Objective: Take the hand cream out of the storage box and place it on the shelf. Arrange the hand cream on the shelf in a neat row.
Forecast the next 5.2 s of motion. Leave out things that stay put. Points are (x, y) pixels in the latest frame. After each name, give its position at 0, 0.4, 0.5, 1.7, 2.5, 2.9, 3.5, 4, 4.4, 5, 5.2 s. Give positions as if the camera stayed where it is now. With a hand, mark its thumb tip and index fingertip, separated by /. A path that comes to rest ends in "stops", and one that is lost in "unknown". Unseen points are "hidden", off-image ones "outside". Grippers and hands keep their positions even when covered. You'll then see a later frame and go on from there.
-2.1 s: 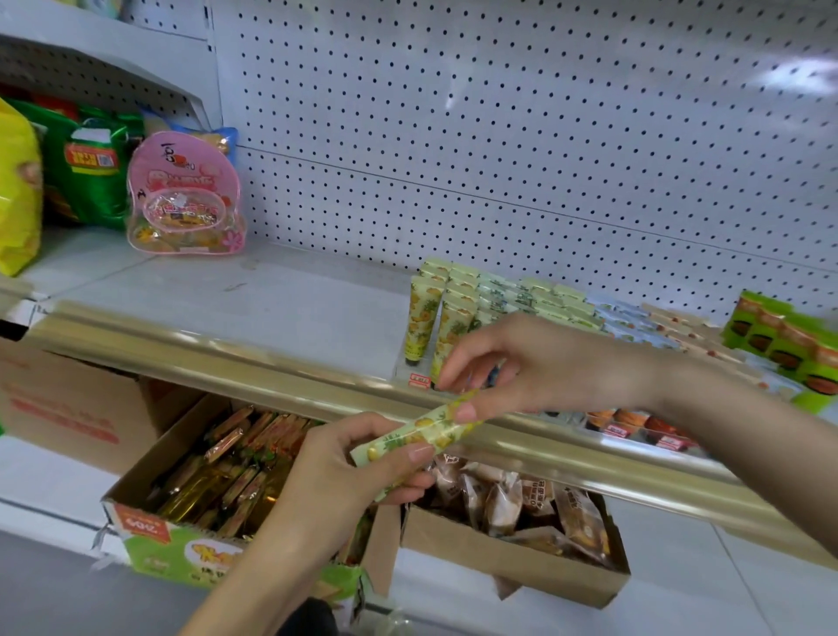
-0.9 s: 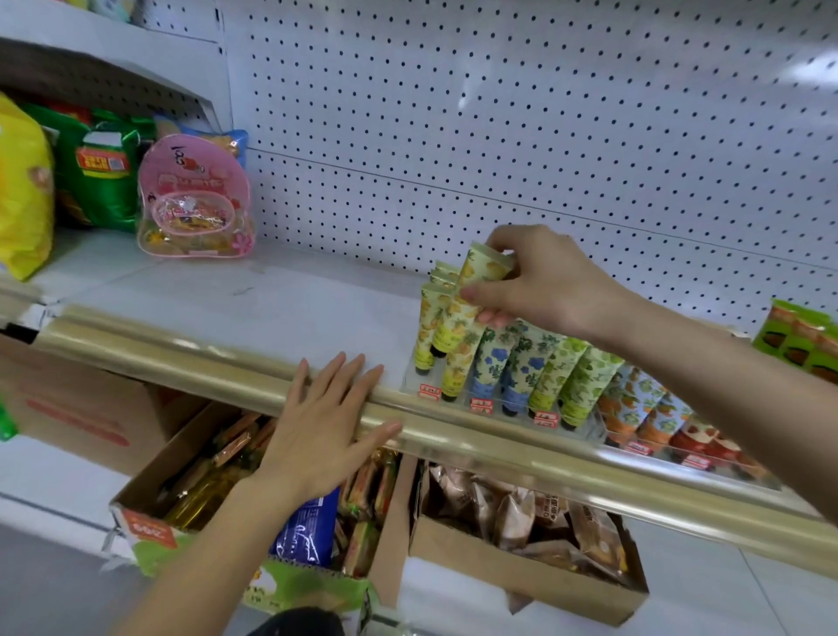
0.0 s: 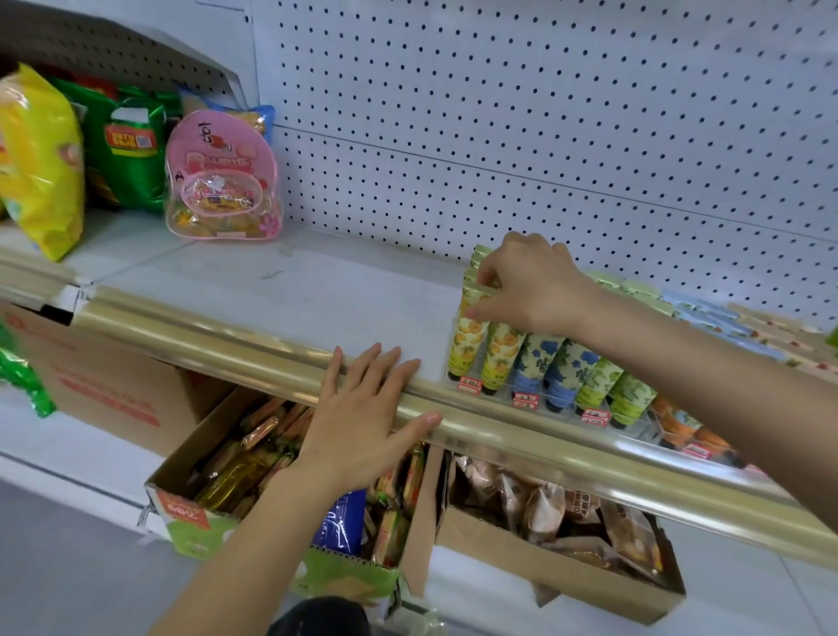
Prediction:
yellow-green pineapple-print hand cream tube: (469, 334) (470, 329) (471, 329) (505, 344) (505, 344) (505, 344) (505, 344) (505, 344) (505, 344) hidden hidden
beige strawberry-print hand cream tube: hidden hidden hidden hidden (818, 342) (818, 342) (808, 346) (796, 354) (807, 349) outside outside
left hand: (434, 408)/(418, 353) (439, 410)/(420, 351) (441, 412)/(415, 343) outside/(680, 545) (807, 276)/(752, 215) outside/(794, 229) (814, 290)/(786, 235) (822, 280)/(785, 230) (816, 275)/(770, 227) (816, 294)/(789, 241) (831, 296)/(797, 243)
right hand: (463, 303)/(488, 295) (475, 290)/(488, 283) (480, 288)/(487, 268) outside/(743, 524) outside (819, 280)/(809, 291) (777, 317)/(796, 315) (785, 332)/(782, 306) (795, 334)/(782, 309) (833, 351)/outside outside

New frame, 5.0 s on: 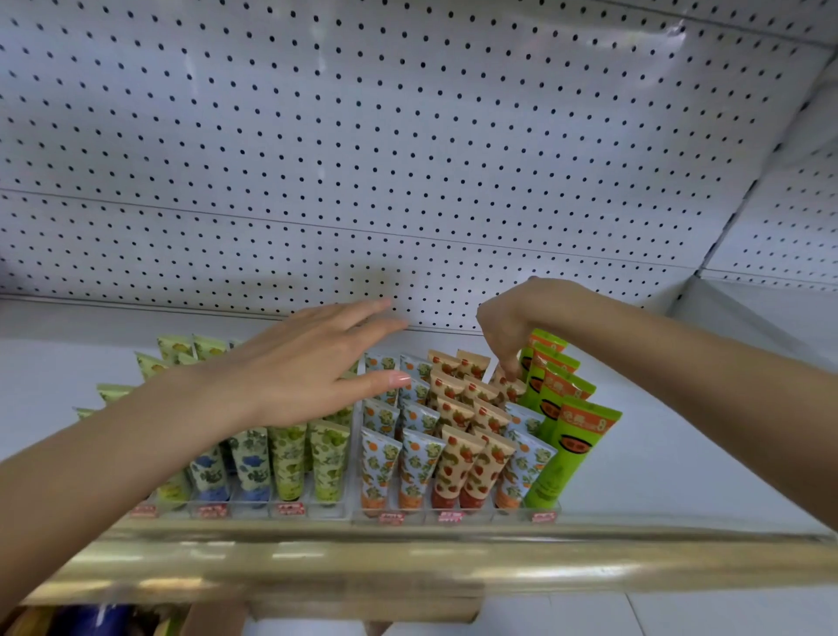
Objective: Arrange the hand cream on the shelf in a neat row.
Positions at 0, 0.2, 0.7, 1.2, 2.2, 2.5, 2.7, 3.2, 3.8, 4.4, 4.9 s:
beige strawberry-print hand cream tube: (508, 388) (508, 389) (510, 393) (509, 391) (514, 363) (510, 361) (508, 359) (489, 357) (500, 366) stops
left hand: (408, 378)/(421, 306) (413, 382)/(426, 308) (421, 380)/(430, 305) (418, 378)/(429, 305) (441, 369)/(446, 311) (440, 370)/(447, 311) (444, 370)/(449, 314) (432, 368)/(439, 310) (431, 368)/(440, 307) (426, 373)/(436, 308) (418, 379)/(426, 314)
right hand: (510, 382)/(511, 349) (510, 389)/(506, 352) (507, 396)/(501, 368) (510, 392)/(501, 365) (510, 306)/(512, 307) (504, 336)/(515, 350) (496, 340)/(507, 357) (483, 346)/(483, 348) (492, 357)/(498, 354) (506, 369)/(505, 365) (458, 340)/(472, 336)

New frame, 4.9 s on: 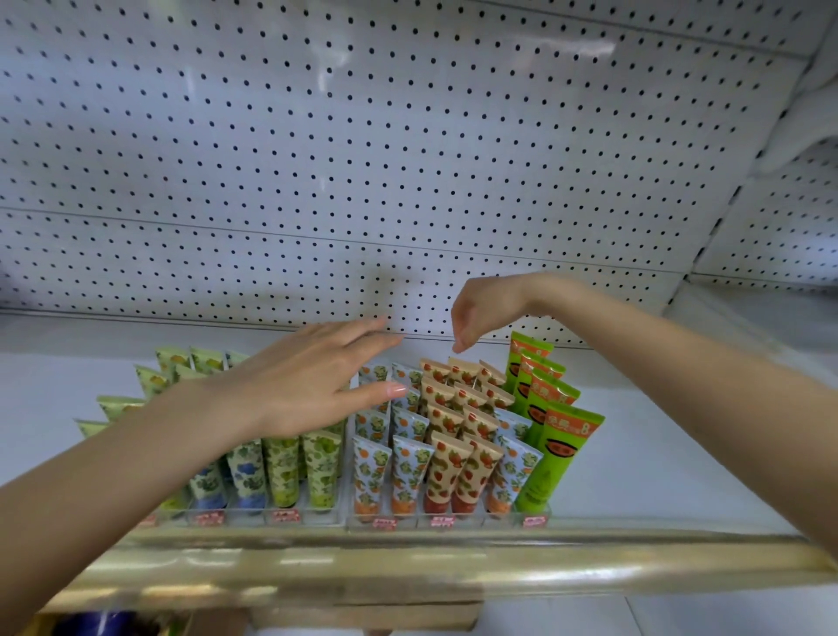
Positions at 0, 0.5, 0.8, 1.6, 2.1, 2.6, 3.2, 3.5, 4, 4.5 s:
left hand: (405, 387)/(415, 323) (379, 405)/(392, 330) (368, 410)/(384, 331) (357, 411)/(374, 329) (360, 413)/(376, 330) (354, 416)/(370, 336) (365, 447)/(381, 362) (361, 466)/(378, 380) (315, 450)/(339, 360) (109, 355)/(156, 281)
right hand: (448, 348)/(462, 344) (448, 367)/(461, 363) (448, 368)/(463, 362) (460, 362)/(468, 356) (461, 359)/(472, 362) (454, 346)/(461, 343) (425, 355)/(446, 358) (427, 357)/(444, 354) (432, 353)/(445, 348) (412, 328)/(431, 333)

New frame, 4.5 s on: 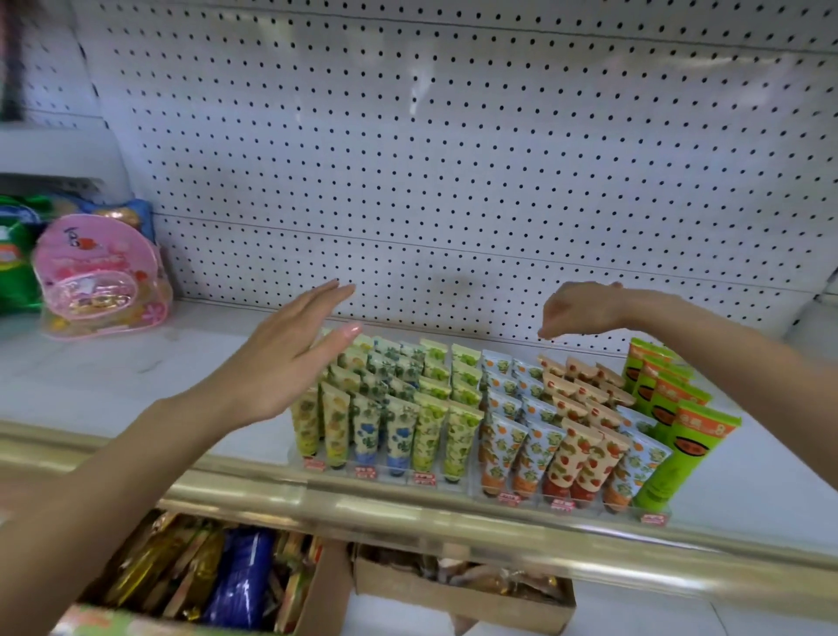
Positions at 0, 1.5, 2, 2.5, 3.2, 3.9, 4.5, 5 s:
left hand: (356, 325)/(359, 276) (248, 397)/(255, 392) (249, 399)/(256, 393) stops
right hand: (536, 329)/(553, 335) (391, 379)/(409, 381) (394, 379)/(409, 383) (392, 382)/(407, 384) (404, 355)/(415, 358) (402, 360)/(414, 364) (394, 339)/(403, 345) (379, 354)/(388, 357)

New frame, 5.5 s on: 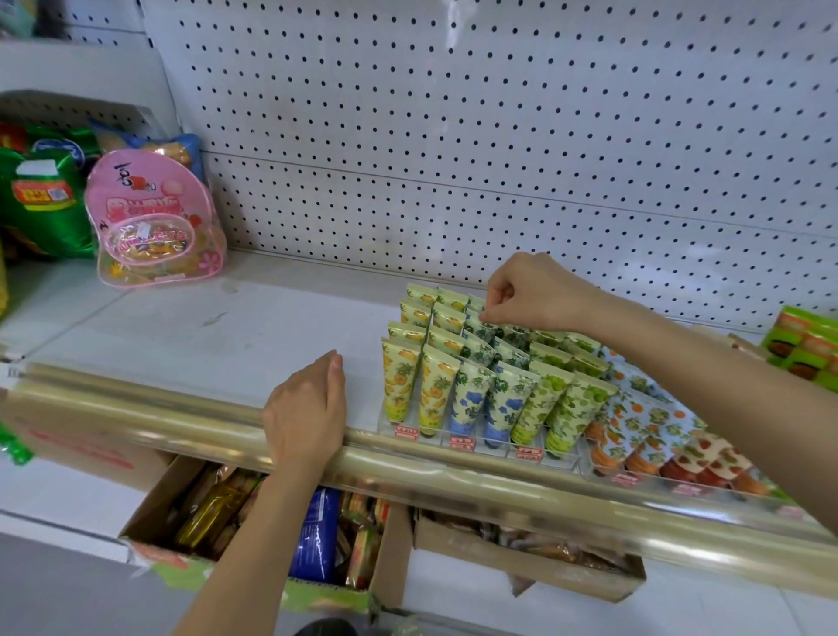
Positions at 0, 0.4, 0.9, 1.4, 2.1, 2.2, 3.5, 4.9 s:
left hand: (326, 356)/(332, 363) (328, 356)/(333, 362) (327, 356)/(332, 363) (327, 356)/(333, 361) (326, 355)/(332, 367) (326, 355)/(334, 370) (326, 355)/(335, 380) (391, 470)/(374, 398)
right hand: (479, 313)/(490, 319) (470, 321)/(481, 325) (467, 338)/(479, 341) (468, 339)/(484, 343) (438, 322)/(453, 327) (434, 331)/(450, 336) (398, 320)/(415, 325) (476, 361)/(491, 369)

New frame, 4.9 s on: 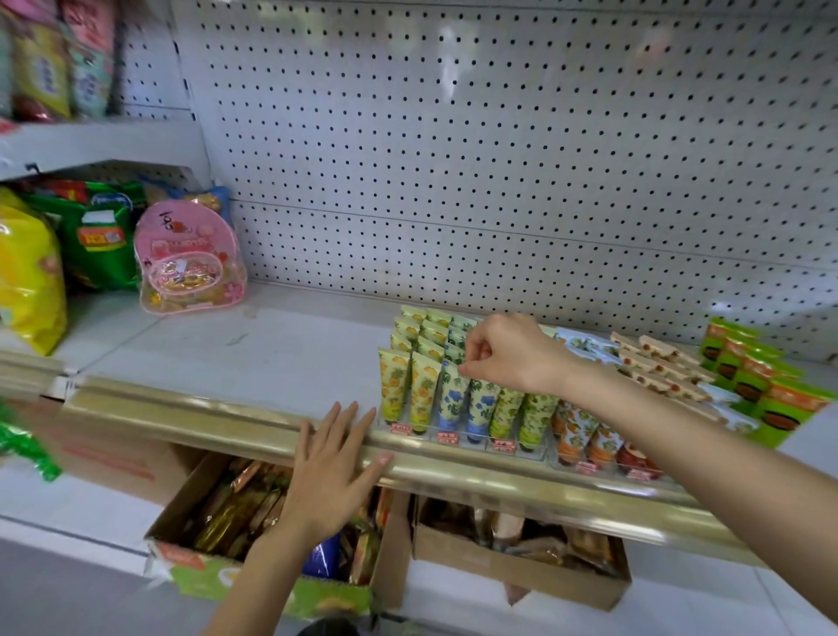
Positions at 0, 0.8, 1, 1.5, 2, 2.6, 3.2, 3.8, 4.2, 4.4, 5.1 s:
left hand: (385, 453)/(373, 400) (399, 478)/(378, 406) (401, 479)/(378, 407) (400, 480)/(377, 408) (400, 478)/(377, 409) (400, 478)/(377, 409) (401, 480)/(378, 410) (400, 477)/(378, 409) (398, 470)/(380, 409) (391, 463)/(378, 408) (389, 463)/(377, 410)
right hand: (454, 363)/(466, 371) (474, 367)/(489, 370) (478, 364)/(490, 371) (510, 344)/(522, 347) (505, 364)/(521, 371) (542, 357)/(554, 359) (539, 374)/(562, 380) (508, 351)/(524, 353) (505, 348)/(523, 353) (505, 334)/(528, 343) (507, 336)/(522, 341)

